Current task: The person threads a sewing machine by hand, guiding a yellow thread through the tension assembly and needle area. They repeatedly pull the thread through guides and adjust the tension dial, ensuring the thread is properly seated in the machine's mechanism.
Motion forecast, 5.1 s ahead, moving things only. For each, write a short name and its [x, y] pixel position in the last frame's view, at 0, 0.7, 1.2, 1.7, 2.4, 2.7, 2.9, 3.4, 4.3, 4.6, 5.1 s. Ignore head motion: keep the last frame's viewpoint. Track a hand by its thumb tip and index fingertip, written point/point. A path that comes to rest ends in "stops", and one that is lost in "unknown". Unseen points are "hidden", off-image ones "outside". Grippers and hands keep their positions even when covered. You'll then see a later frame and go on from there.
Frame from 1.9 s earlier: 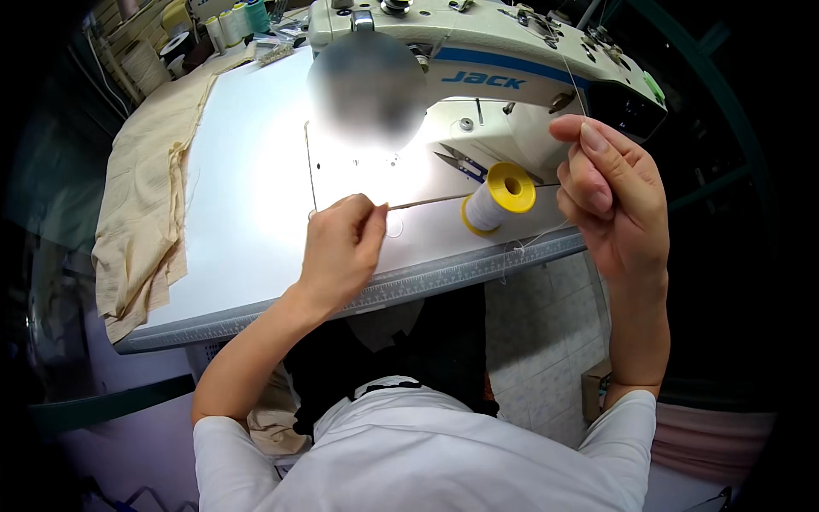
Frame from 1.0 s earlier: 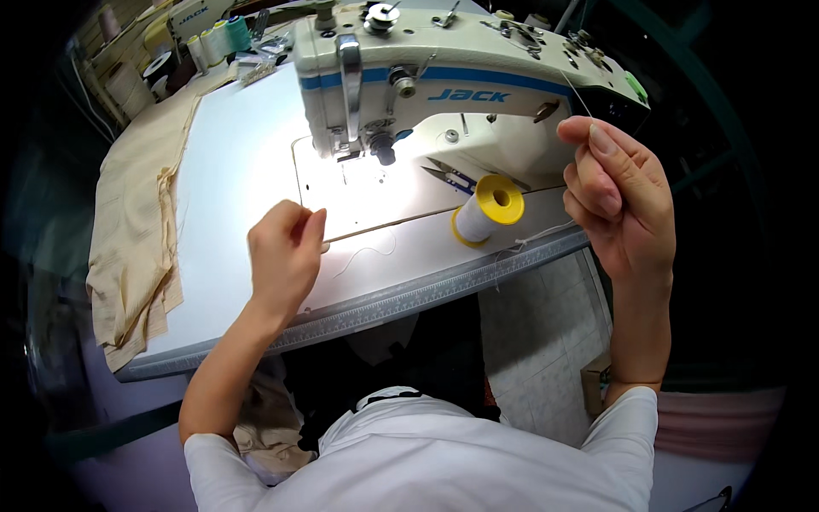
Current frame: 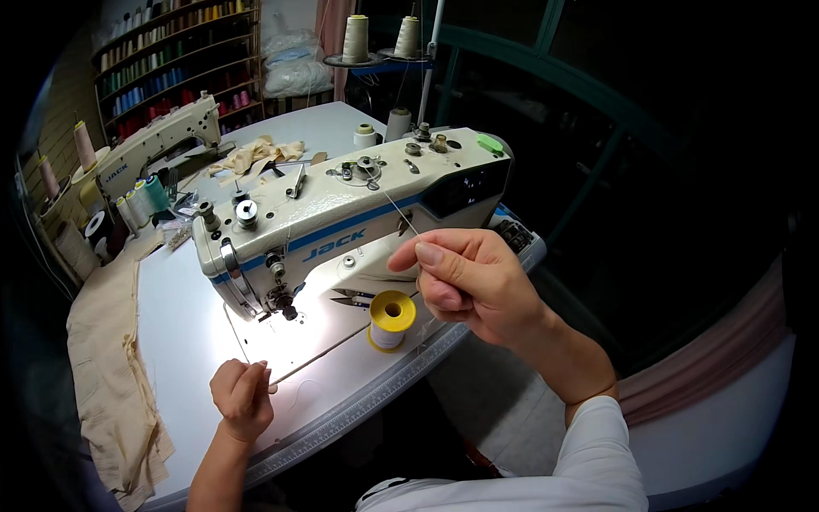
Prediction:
white sewing thread: [409, 224] [400, 207] [394, 199] [391, 202] [404, 211] [407, 212] [407, 214] [402, 217] [393, 219] [389, 223] [384, 221]
right hand: [425, 242]/[391, 265] [412, 217]/[380, 241] [402, 205]/[373, 228] [400, 217]/[372, 238] [418, 228]/[390, 249] [421, 230]/[391, 250] [419, 236]/[390, 255] [414, 240]/[386, 258] [402, 242]/[377, 259] [397, 248]/[375, 267] [392, 252]/[372, 270]

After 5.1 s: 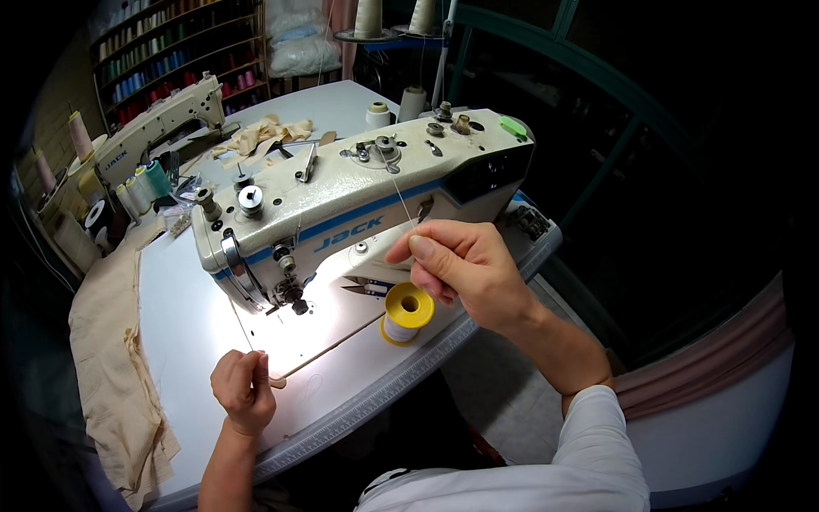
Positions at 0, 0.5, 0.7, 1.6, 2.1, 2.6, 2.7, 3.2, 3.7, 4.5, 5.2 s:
white sewing thread: [404, 209] [404, 208] [401, 209] [403, 209] [411, 208] [411, 209] [411, 209] [414, 208] [417, 206] [424, 198] [425, 203]
right hand: [413, 244]/[390, 263] [413, 243]/[388, 261] [411, 245]/[386, 264] [412, 243]/[387, 262] [421, 239]/[396, 261] [421, 240]/[394, 260] [422, 240]/[396, 261] [424, 239]/[398, 258] [428, 232]/[400, 251] [437, 221]/[408, 241] [438, 227]/[409, 244]

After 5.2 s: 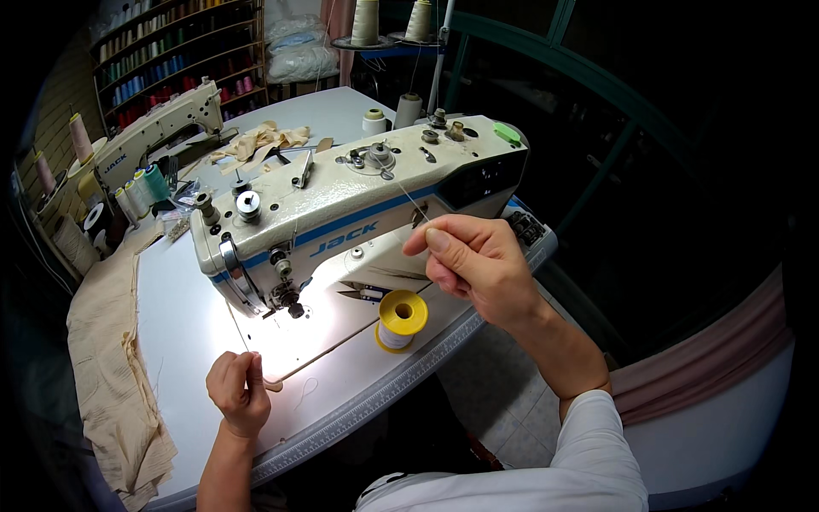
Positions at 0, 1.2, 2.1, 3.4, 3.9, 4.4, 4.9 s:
white sewing thread: [420, 209] [425, 210] [425, 195] [435, 336] [414, 364] [432, 340] hidden
metal bobbin with white thread: [247, 202] [247, 202] hidden hidden [370, 393] [384, 400] hidden
left hand: [253, 356]/[253, 361] [253, 356]/[251, 360] [361, 154]/[371, 147] [353, 412]/[365, 425] [357, 384]/[386, 383] [370, 391]/[382, 370] [378, 398]/[392, 379]
right hand: [432, 232]/[404, 249] [438, 230]/[411, 247] [432, 211]/[407, 230] [423, 371]/[413, 378] [405, 384]/[398, 371] [388, 400]/[379, 388] [393, 399]/[392, 397]

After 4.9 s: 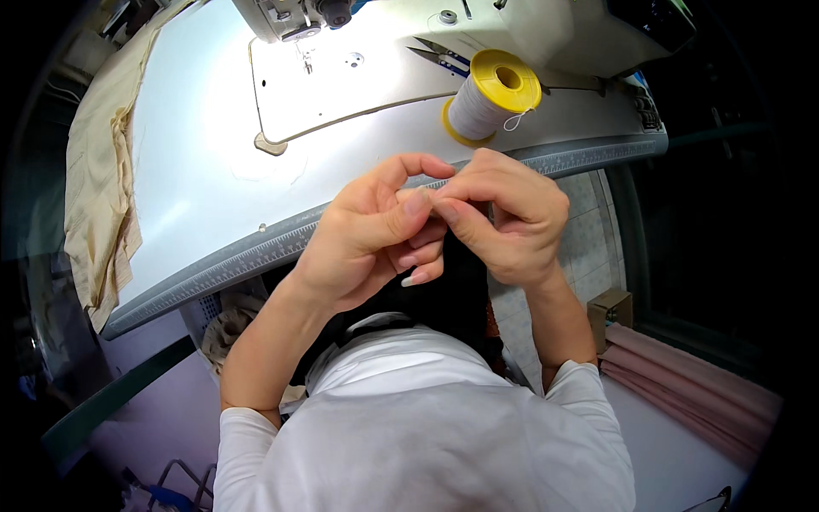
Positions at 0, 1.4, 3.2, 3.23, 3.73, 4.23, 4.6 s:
metal bobbin with white thread: hidden [421, 229] hidden hidden [466, 23] hidden hidden
left hand: [422, 188]/[447, 174] [427, 230]/[428, 230] [452, 19]/[463, 19] [453, 17]/[463, 15] [367, 87]/[397, 59] [457, 213]/[484, 191] [485, 194]/[524, 142]
right hand: [440, 202]/[440, 198] [469, 194]/[471, 210] [563, 183]/[565, 174] [570, 179]/[571, 170] [630, 138]/[630, 136] [635, 130]/[637, 124] [643, 128]/[643, 118]

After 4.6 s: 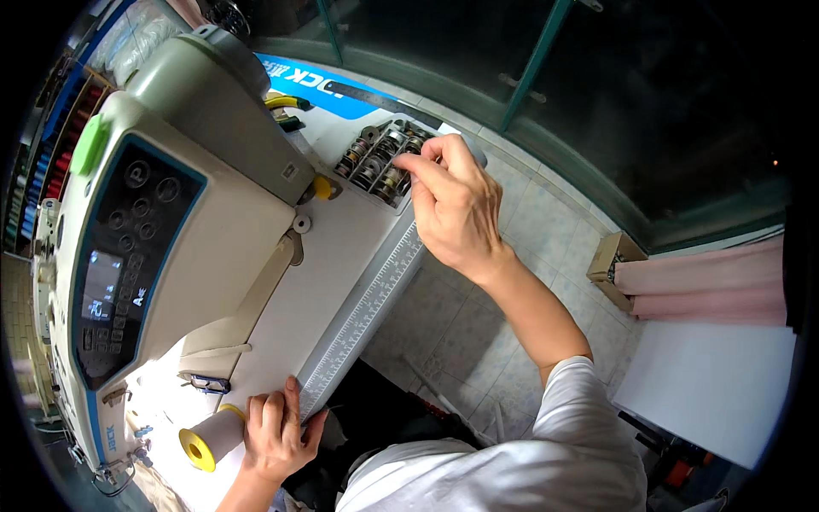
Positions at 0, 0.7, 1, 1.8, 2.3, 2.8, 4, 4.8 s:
right hand: [419, 176]/[407, 164] [404, 163]/[400, 162] [390, 163]/[394, 166] [382, 127]/[390, 121] [397, 126]/[398, 126] [396, 156]/[399, 157] [410, 170]/[410, 167] [408, 167]/[404, 167]

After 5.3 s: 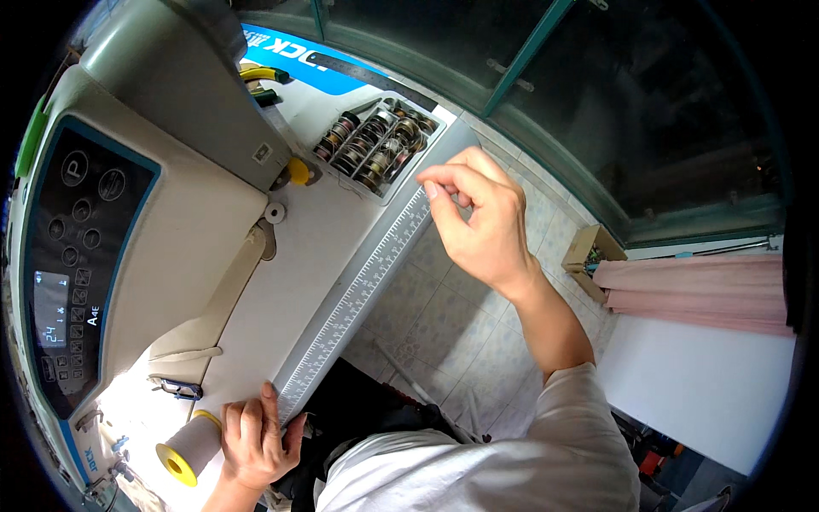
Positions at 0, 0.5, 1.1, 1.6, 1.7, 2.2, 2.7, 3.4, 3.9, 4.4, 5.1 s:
nearly empty metal bobbin: hidden hidden hidden hidden hidden [412, 161] [396, 227] [370, 336] [347, 432] [329, 430] [280, 471]
left hand: [295, 419]/[265, 384] [293, 420]/[264, 385] [291, 425]/[264, 390] [291, 423]/[266, 387] [292, 422]/[267, 386] [296, 422]/[266, 386] [296, 421]/[266, 386] [300, 411]/[271, 387] [352, 437]/[339, 431] [330, 438]/[319, 430] [277, 472]/[263, 482]
right hand: [432, 187]/[426, 181] [390, 182]/[392, 180] [423, 180]/[413, 174] [415, 149]/[420, 148] [416, 149]/[422, 146] [430, 155]/[430, 150] [409, 158]/[405, 158] [383, 315]/[382, 324] [359, 423]/[361, 421] [450, 356]/[448, 355] [516, 288]/[516, 274]

